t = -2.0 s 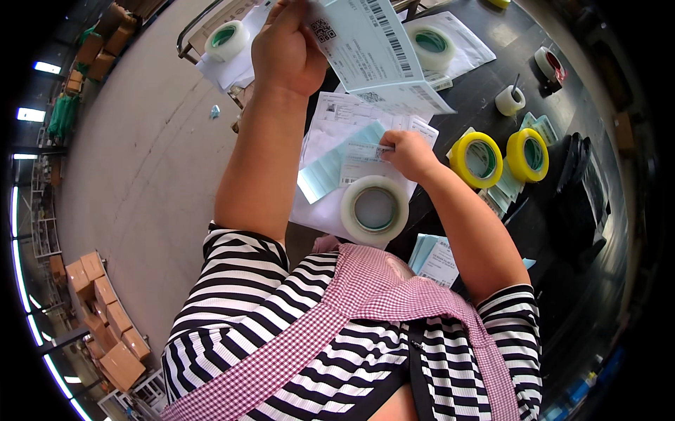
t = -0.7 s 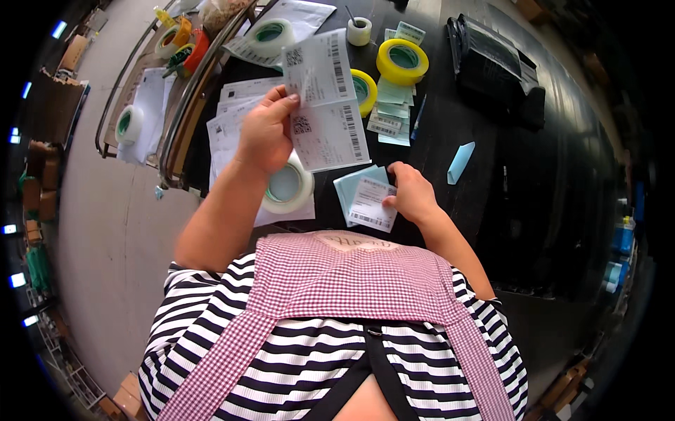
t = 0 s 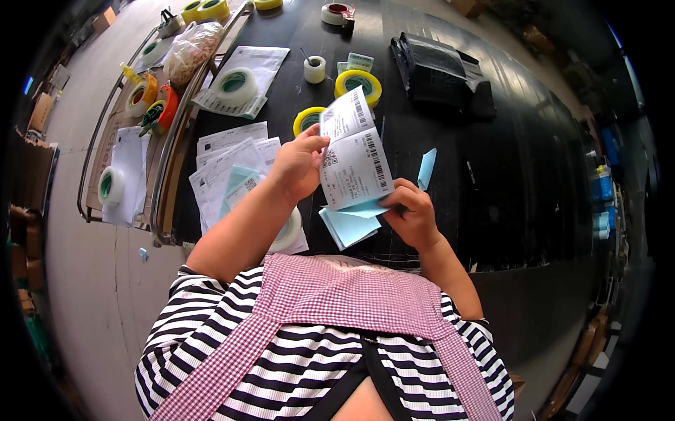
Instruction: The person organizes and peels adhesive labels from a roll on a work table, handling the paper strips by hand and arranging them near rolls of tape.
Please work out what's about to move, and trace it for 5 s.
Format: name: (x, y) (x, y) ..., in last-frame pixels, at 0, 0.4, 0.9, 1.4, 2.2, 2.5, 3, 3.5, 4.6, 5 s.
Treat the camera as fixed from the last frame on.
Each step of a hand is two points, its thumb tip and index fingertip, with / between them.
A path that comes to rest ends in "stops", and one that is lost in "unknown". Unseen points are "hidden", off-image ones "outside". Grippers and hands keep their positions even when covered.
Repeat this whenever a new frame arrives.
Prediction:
white barcode label strip: (352, 149) (368, 164) (380, 182) (359, 175) (355, 131) (331, 128) (318, 131) stops
small folded blue-backed barcode label: (366, 207) (392, 191) (394, 177) (373, 171) (367, 126) (343, 121) (329, 124) hidden hidden hidden
yellow tape roll: (311, 123) (311, 123) (311, 123) (318, 130) (301, 118) (280, 103) (285, 104) (309, 118) stops
blue-backed strip of three labels: (352, 226) (352, 226) (352, 226) (352, 226) (352, 226) (352, 226) (352, 226) (352, 226) (358, 215) (361, 211)
light blue backing paper scrap: (426, 168) (397, 123) (388, 106) stops
left hand: (329, 137)/(335, 122) (354, 170)/(357, 151) (357, 187)/(368, 184) (317, 159)/(318, 135) (295, 135)/(293, 126) (275, 117)/(277, 112) (280, 123)/(280, 114) (300, 145)/(307, 132) (339, 197)/(341, 183) (343, 209)/(349, 201)
right hand: (382, 214)/(386, 208) (399, 198)/(415, 176) (394, 185)/(391, 176) (375, 173)/(373, 168) (372, 132)/(372, 126) (347, 125)/(347, 121) (332, 127)/(334, 121) (348, 140)/(348, 122) (375, 196)/(372, 188) (373, 188)/(371, 179)

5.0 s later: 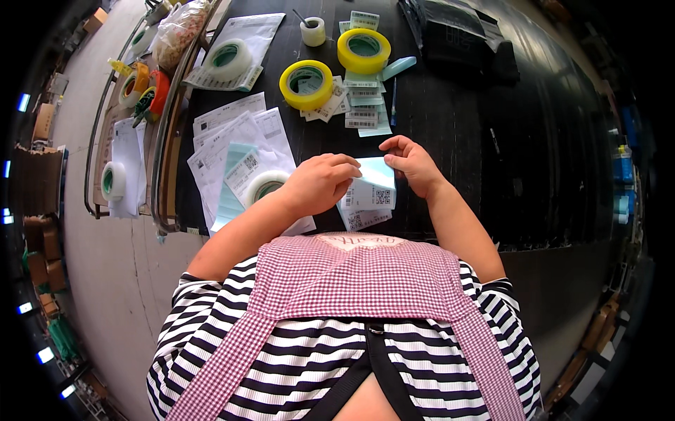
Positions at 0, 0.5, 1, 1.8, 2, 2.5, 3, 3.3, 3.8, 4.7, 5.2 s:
blue-backed strip of three labels: (372, 185) (379, 151) (350, 150) (349, 153) (347, 152) (338, 144) (337, 144) (337, 144) (334, 144) (341, 140) (353, 118)
left hand: (351, 185)/(358, 176) (372, 130)/(365, 105) (321, 129)/(319, 121) (290, 141)/(293, 130) (285, 137)/(287, 127) (266, 132)/(275, 121) (264, 134)/(271, 121) (264, 134)/(272, 123) (269, 132)/(274, 123) (314, 146)/(332, 133) (323, 109)/(314, 90)
right hand: (386, 159)/(383, 149) (388, 150)/(377, 148) (379, 181)/(370, 160) (404, 171)/(399, 156) (408, 172)/(403, 155) (425, 172)/(420, 159) (423, 160)/(416, 152) (425, 154)/(415, 151) (421, 155)/(409, 146) (381, 150)/(376, 144) (363, 121)/(361, 120)

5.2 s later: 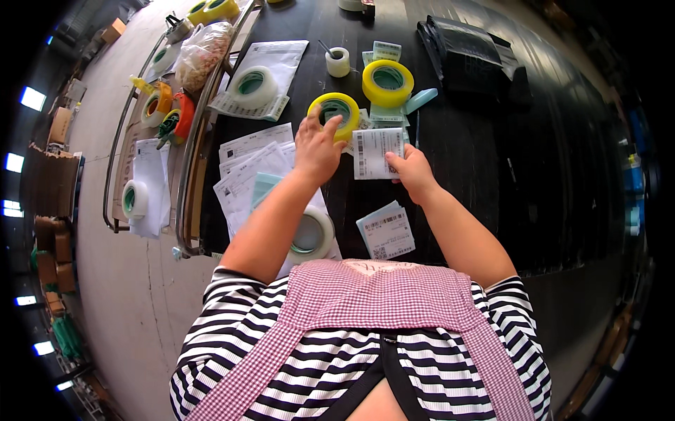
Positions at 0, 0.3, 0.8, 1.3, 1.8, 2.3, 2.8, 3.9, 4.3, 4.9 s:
yellow tape roll: (333, 116) (315, 104) (331, 117) stops
blue-backed strip of three labels: (378, 154) (367, 140) (351, 134) stops
blue-backed strip of two labels: (386, 232) (386, 232) (386, 232) (388, 235) (396, 222) (380, 192) (398, 185) (423, 186) (425, 191) (419, 192)
left hand: (349, 143)/(340, 125) (314, 119)/(313, 112) (331, 143)/(331, 126) (375, 231)/(379, 211) (391, 213)/(389, 203) (363, 178)/(362, 189) (360, 183)/(358, 191) (382, 228)/(386, 222) (384, 235)/(391, 228) (386, 244)/(395, 232)
right hand: (387, 156)/(385, 154) (378, 140)/(375, 137) (383, 164)/(379, 158) (402, 228)/(400, 200) (405, 199)/(396, 174) (387, 233)/(407, 173) (441, 185)/(446, 178) (447, 157)/(468, 157) (452, 159)/(472, 163) (446, 162)/(465, 163)

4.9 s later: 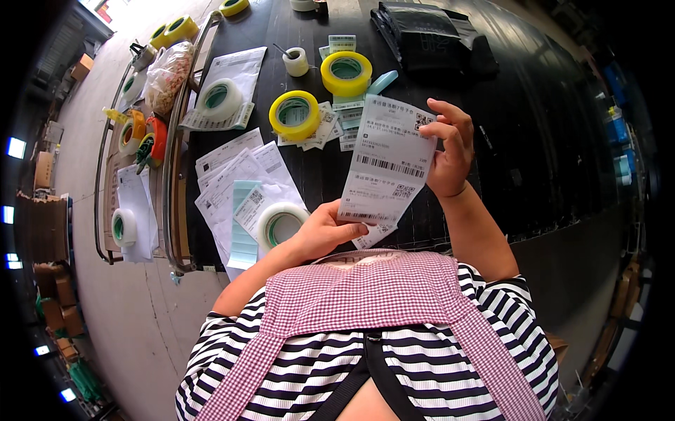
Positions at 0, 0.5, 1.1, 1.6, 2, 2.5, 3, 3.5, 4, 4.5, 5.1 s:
blue-backed strip of two labels: (387, 168) (367, 180) (345, 174) (343, 174) (345, 175) (346, 176) (351, 186) (394, 150) (409, 152) (412, 167) (379, 178)
left hand: (366, 227)/(374, 214) (340, 182)/(353, 189) (322, 175)/(330, 184) (327, 178)/(330, 180) (321, 180)/(332, 183) (322, 183)/(328, 188) (340, 205)/(340, 200) (279, 227)/(280, 224) (305, 218)/(304, 213) (364, 198)/(360, 176) (353, 187)/(354, 181)
right hand: (410, 134)/(428, 131) (389, 141)/(399, 136) (371, 159)/(364, 164) (360, 172)/(359, 158) (364, 171)/(363, 156) (363, 174)/(361, 159) (364, 182)/(362, 175) (405, 144)/(397, 135) (425, 150)/(418, 140) (431, 156)/(431, 132) (384, 184)/(383, 163)

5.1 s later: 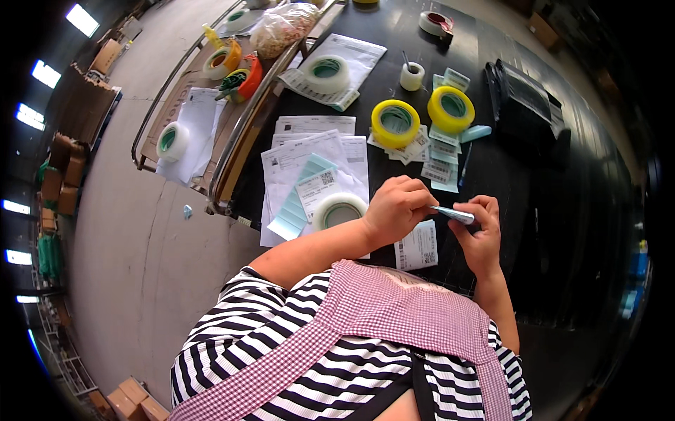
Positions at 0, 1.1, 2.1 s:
blue-backed strip of two labels: (454, 215) (308, 129) (288, 97)
clear tape roll with green core: (326, 73) (326, 73) (356, 63)
left hand: (429, 212)/(434, 207) (299, 128)/(303, 122) (281, 101)/(282, 101)
right hand: (453, 222)/(461, 204) (362, 85)/(355, 80) (362, 80)/(357, 71)

